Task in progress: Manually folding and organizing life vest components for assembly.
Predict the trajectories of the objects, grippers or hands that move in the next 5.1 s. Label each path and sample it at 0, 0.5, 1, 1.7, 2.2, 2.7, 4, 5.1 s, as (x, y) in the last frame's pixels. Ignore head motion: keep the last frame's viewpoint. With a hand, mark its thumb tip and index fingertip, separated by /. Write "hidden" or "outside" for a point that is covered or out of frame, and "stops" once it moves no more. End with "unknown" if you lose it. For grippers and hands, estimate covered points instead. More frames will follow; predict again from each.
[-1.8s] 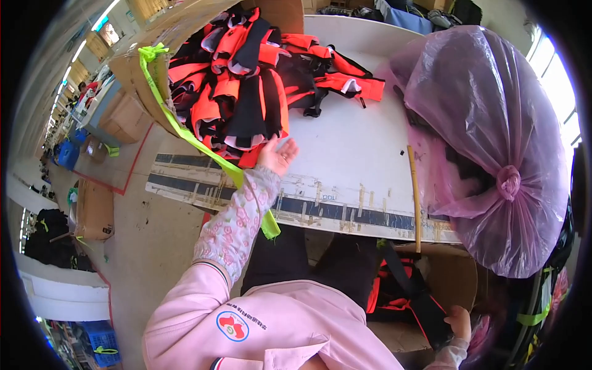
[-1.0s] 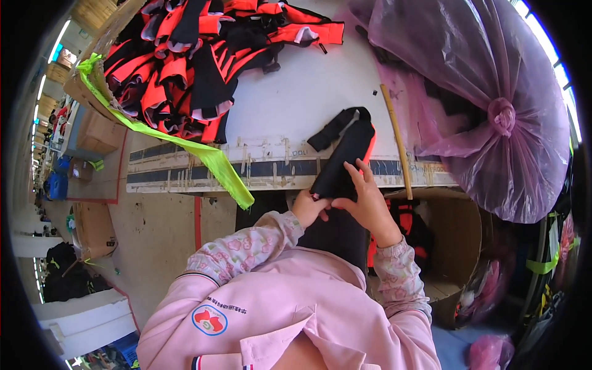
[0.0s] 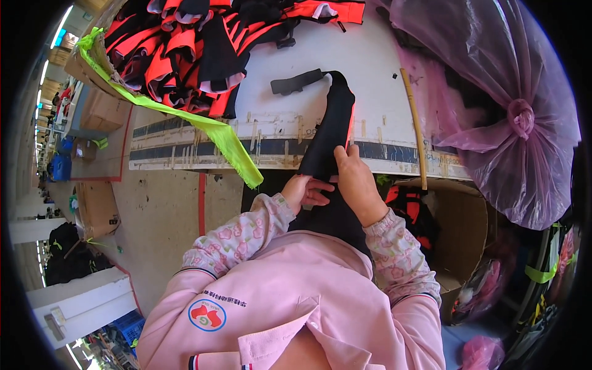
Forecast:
black and orange strap sleeve: (331, 129) (330, 131) (327, 131) (328, 133) (327, 134) (326, 134) (337, 138) (339, 140)
wooden stick: (416, 128) (416, 128) (416, 128) (416, 128) (416, 128) (416, 128) (418, 116) (365, 205)
left hand: (314, 172)/(326, 179) (322, 165)/(333, 173) (327, 172)/(337, 179) (322, 169)/(333, 175) (326, 167)/(338, 173) (324, 167)/(335, 170) (337, 172)/(348, 170) (342, 178)/(353, 182)
right hand: (342, 173)/(344, 160) (340, 175)/(344, 161) (337, 182)/(342, 161) (308, 145)/(323, 113) (308, 144)/(323, 113) (342, 182)/(338, 142) (431, 164)/(434, 160) (378, 256)/(378, 263)

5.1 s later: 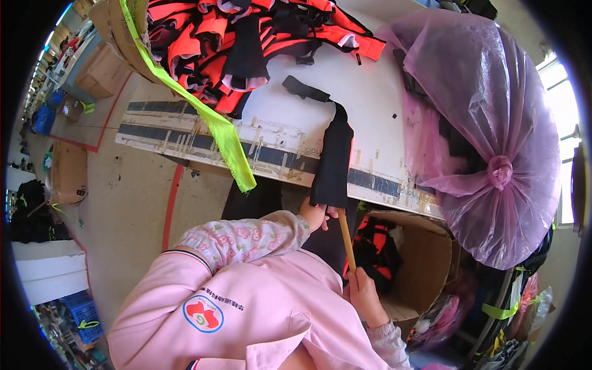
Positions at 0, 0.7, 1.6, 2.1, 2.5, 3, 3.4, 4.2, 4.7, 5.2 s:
black and orange strap sleeve: (334, 163) (330, 164) (322, 155) (332, 161) (335, 158) (311, 103) (328, 130) (334, 130) (346, 138) (336, 150)
wooden stick: (344, 227) (338, 212) (335, 211) (334, 195) (340, 192) (401, 165) (401, 148) stops
gray foam pad: hidden hidden hidden hidden hidden hidden (452, 136) (397, 212) (342, 180) hidden
left hand: (328, 198)/(337, 203) (328, 198)/(333, 210) (325, 194)/(331, 198) (329, 200)/(332, 200) (327, 193)/(333, 200) (311, 140)/(318, 152) (319, 162)/(323, 172) (330, 160)/(336, 168) (344, 174)/(349, 181) (333, 195)/(342, 195)
right hand: (352, 275)/(350, 282) (340, 232)/(333, 241) (338, 246)/(329, 253) (335, 210)/(326, 216) (337, 213)/(328, 220) (399, 219)/(400, 218) (446, 149)/(448, 144) (428, 245)/(433, 237) (354, 204)/(348, 187) (335, 200)/(338, 199)

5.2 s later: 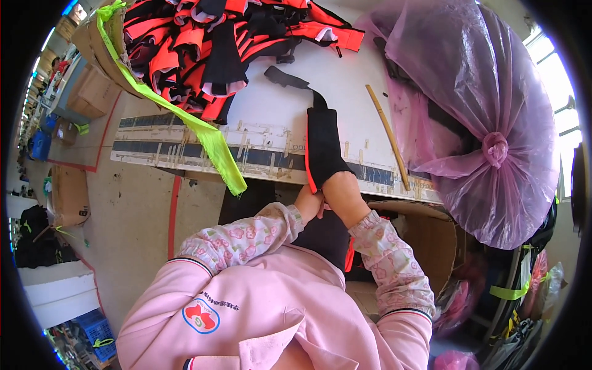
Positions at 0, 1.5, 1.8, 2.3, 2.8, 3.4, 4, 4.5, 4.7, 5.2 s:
black and orange strap sleeve: (324, 146) (324, 152) (321, 153) (320, 149) (319, 149) (312, 161) (408, 266) hidden hidden hidden
black and orange strap sleeve with buckle: (224, 60) (224, 60) (224, 60) (224, 60) (224, 60) (224, 60) (226, 60) (286, 95) (336, 159) (329, 149)
left hand: (325, 191)/(334, 190) (315, 194)/(317, 197) (314, 191)/(318, 197) (316, 194)/(318, 195) (313, 188)/(319, 194) (316, 195)/(317, 201) (234, 104)/(218, 100) (297, 132)/(296, 130) (327, 206)/(330, 198) (315, 184)/(318, 178)
right hand: (328, 196)/(330, 194) (304, 191)/(306, 195) (309, 198)/(306, 200) (317, 197)/(313, 177) (317, 197)/(322, 172) (297, 129)/(315, 106) (419, 276)/(420, 260) (360, 209)/(377, 176) (340, 191)/(351, 152) (338, 188)/(337, 158)

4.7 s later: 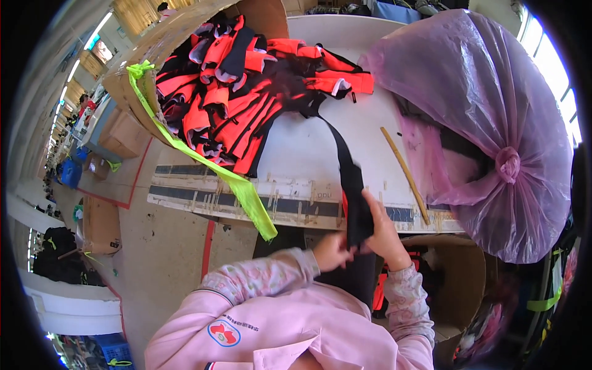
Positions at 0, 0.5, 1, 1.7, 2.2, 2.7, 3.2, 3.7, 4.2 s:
black and orange strap sleeve with buckle: (356, 203) (350, 194) (339, 196) (336, 199) stops
wooden stick: (407, 174) (407, 174) (407, 174) (407, 174) (407, 174) (407, 174) (407, 174) (404, 164) (377, 276)
left hand: (353, 246)/(355, 239) (341, 227)/(343, 221) (333, 228)/(337, 228) (337, 233)/(341, 231) (339, 230)/(347, 231) (341, 234)/(347, 230) (341, 234)/(349, 231) (345, 231)/(354, 232) (345, 232)/(356, 234)
right hand: (363, 232)/(370, 195) (361, 229)/(358, 201) (355, 228)/(350, 204) (353, 234)/(348, 209) (351, 237)/(348, 210) (326, 203)/(341, 172) (375, 192)/(377, 175) (428, 202)/(428, 195) (406, 313)/(401, 315)

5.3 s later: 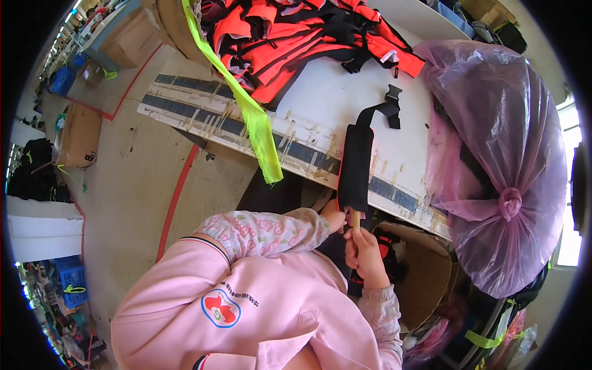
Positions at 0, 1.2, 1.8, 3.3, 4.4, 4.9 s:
black and orange strap sleeve with buckle: (355, 168) (360, 167) (350, 135) (357, 155) (374, 147) (369, 153)
wooden stick: (356, 211) (357, 210) (361, 217) (423, 180) stops
gray foam pad: hidden hidden hidden (479, 165) (418, 229) (364, 236)
left hand: (351, 208)/(358, 214) (352, 200)/(357, 207) (347, 173)/(355, 181) (345, 188)/(350, 196) (364, 176)/(370, 187) (361, 187)/(369, 190)
right hand: (358, 231)/(348, 240) (350, 238)/(340, 244) (367, 272)/(360, 274) (467, 191)/(474, 187) (423, 253)/(443, 241) (375, 213)/(382, 202)

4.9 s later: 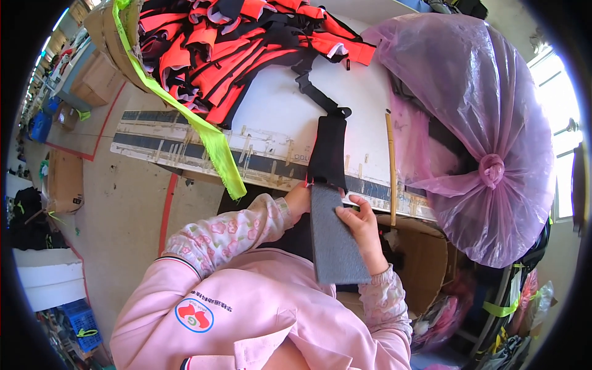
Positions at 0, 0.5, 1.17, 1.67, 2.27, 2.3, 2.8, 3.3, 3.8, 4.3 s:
black and orange strap sleeve with buckle: (328, 152) (320, 148) (314, 144) (323, 158) (326, 163) (325, 163) (322, 168) (318, 165) stops
gray foam pad: (335, 235) (318, 229) (313, 232) (329, 210) hidden hidden hidden hidden hidden hidden
left hand: (326, 186)/(335, 188) (317, 180)/(325, 185) (317, 180)/(325, 181) (322, 198)/(329, 197) (322, 204)/(329, 201) (322, 206)/(328, 204) (316, 205)/(321, 195) (318, 213)/(320, 204) (309, 202)/(311, 202) (309, 199)/(313, 208)
right hand: (342, 210)/(350, 198) (352, 228)/(360, 201) (331, 233)/(323, 235) (348, 198)/(343, 200) (322, 220)/(323, 210) (322, 220)/(323, 213) (311, 218)/(313, 219) (302, 203)/(305, 202) (296, 206)/(298, 209) (301, 204)/(303, 204)

